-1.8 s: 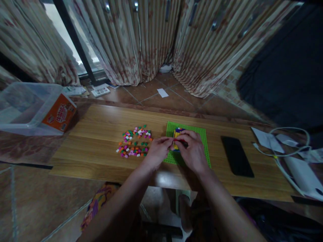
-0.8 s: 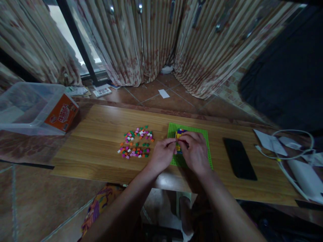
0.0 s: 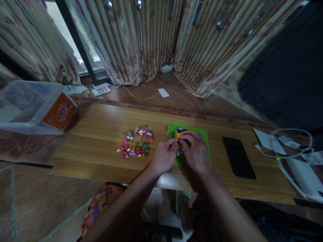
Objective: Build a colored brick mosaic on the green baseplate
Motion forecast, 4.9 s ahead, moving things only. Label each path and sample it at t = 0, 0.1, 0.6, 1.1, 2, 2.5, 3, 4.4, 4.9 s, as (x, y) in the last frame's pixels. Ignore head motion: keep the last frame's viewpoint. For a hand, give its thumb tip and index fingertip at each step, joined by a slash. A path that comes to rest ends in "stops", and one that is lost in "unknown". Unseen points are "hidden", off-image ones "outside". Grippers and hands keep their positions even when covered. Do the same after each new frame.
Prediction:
handful of small red bricks: hidden hidden hidden hidden (167, 150) hidden hidden hidden (161, 145)
left hand: (177, 143)/(183, 149) (177, 144)/(183, 147) (176, 144)/(184, 142) (178, 146)/(185, 144) (166, 129)/(171, 145) (170, 134)/(173, 139) (172, 141)/(176, 140) (176, 146)/(184, 147) (162, 131)/(170, 135)
right hand: (182, 140)/(178, 140) (182, 140)/(178, 140) (183, 137)/(183, 135) (183, 137)/(182, 136) (169, 148)/(164, 146) (187, 136)/(184, 134) (179, 139)/(173, 138) (181, 136)/(180, 132) (189, 135)/(185, 132)

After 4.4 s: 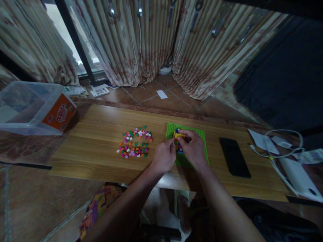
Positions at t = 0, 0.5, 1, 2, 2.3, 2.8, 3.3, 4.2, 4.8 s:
left hand: (175, 146)/(182, 147) (161, 132)/(169, 136) (157, 127)/(173, 131) (173, 143)/(175, 142) (172, 144)/(177, 141) (172, 144)/(176, 141) (172, 146)/(178, 142) (172, 146)/(176, 142) (157, 129)/(170, 133)
right hand: (180, 137)/(178, 132) (187, 135)/(184, 133) (166, 149)/(165, 147) (179, 141)/(174, 142) (178, 141)/(174, 141) (181, 138)/(181, 135) (176, 138)/(180, 133) (182, 136)/(180, 134) (186, 138)/(182, 135)

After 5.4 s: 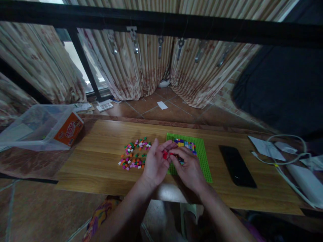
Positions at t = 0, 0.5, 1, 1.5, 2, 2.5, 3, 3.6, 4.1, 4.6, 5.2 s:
small red brick: hidden hidden hidden hidden hidden hidden hidden (183, 150) (177, 151) (179, 153) (178, 151)
left hand: (156, 139)/(171, 142) (172, 152)/(173, 151) (173, 157)/(176, 152) (172, 158)/(176, 152) (175, 159)/(181, 154) (161, 144)/(170, 149) (161, 141)/(172, 147) (173, 153)/(174, 154) (174, 156)/(176, 157) (173, 156)/(177, 155) (174, 156)/(177, 158)
right hand: (173, 156)/(168, 154) (180, 153)/(177, 152) (178, 152)/(177, 150) (179, 149)/(179, 147) (178, 150)/(179, 147) (188, 147)/(183, 146) (172, 157)/(168, 154) (187, 152)/(182, 149) (180, 153)/(176, 153) (182, 153)/(181, 151) (180, 150)/(185, 145)

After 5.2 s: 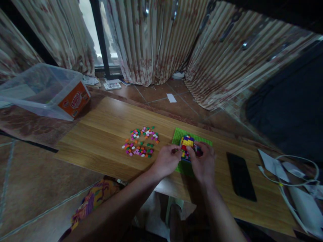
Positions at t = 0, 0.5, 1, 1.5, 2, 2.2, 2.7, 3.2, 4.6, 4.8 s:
handful of small red bricks: hidden hidden (177, 150) (168, 148) hidden hidden hidden hidden hidden hidden
left hand: (182, 152)/(185, 154) (180, 144)/(182, 150) (168, 129)/(184, 137) (173, 134)/(179, 140) (181, 152)/(183, 150) (181, 153)/(185, 152) (182, 152)/(183, 150) (181, 153)/(183, 150) (180, 136)/(187, 142) (178, 143)/(178, 144)
right hand: (189, 147)/(194, 143) (198, 147)/(198, 143) (178, 157)/(178, 151) (198, 150)/(194, 147) (195, 153)/(191, 150) (192, 152)/(187, 151) (194, 151)/(191, 148) (194, 146)/(196, 146) (187, 154)/(183, 151) (200, 152)/(197, 150)

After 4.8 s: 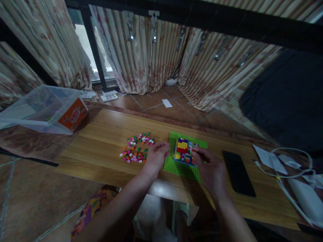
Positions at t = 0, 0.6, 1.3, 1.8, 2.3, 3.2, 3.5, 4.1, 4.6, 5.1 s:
handful of dark green bricks: hidden hidden hidden hidden hidden hidden hidden (131, 142) (121, 137) (116, 138)
left hand: (171, 146)/(172, 147) (179, 159)/(179, 152) (179, 160)/(179, 151) (179, 162)/(179, 152) (186, 166)/(180, 150) (136, 147)/(139, 151) (137, 149)/(141, 151) (136, 135)/(136, 134) (122, 129)/(123, 129) (116, 129)/(118, 128)
right hand: (193, 153)/(191, 151) (188, 153)/(185, 149) (189, 149)/(191, 147) (191, 149)/(193, 146) (197, 144)/(197, 143) (147, 152)/(144, 151) (146, 151)/(142, 154) (139, 131)/(138, 130) (154, 141)/(150, 142) (148, 135)/(146, 136)

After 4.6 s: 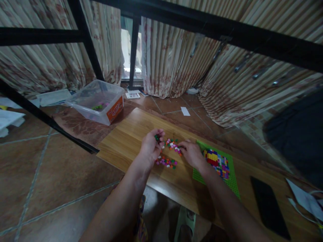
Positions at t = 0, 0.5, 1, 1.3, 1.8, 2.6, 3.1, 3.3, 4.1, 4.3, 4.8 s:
handful of dark green bricks: (157, 138) (153, 138) (153, 140) (155, 140) (152, 137) (150, 136) (151, 137) (152, 137) (158, 140) (153, 137) (147, 135)
left hand: (160, 131)/(161, 131) (155, 129)/(156, 129) (154, 130)/(156, 130) (157, 132)/(158, 132) (151, 131)/(153, 130) (150, 128)/(152, 128) (151, 128)/(153, 129) (152, 129)/(154, 129) (157, 131)/(159, 132) (153, 130)/(153, 129) (148, 127)/(149, 126)
right hand: (181, 148)/(176, 148) (176, 140)/(173, 140) (171, 140)/(168, 140) (172, 138)/(169, 137) (169, 142)/(168, 142) (166, 143)/(161, 142) (172, 146)/(167, 143) (169, 145)/(165, 144) (163, 132)/(161, 130) (169, 137)/(167, 138) (168, 146)/(165, 146)

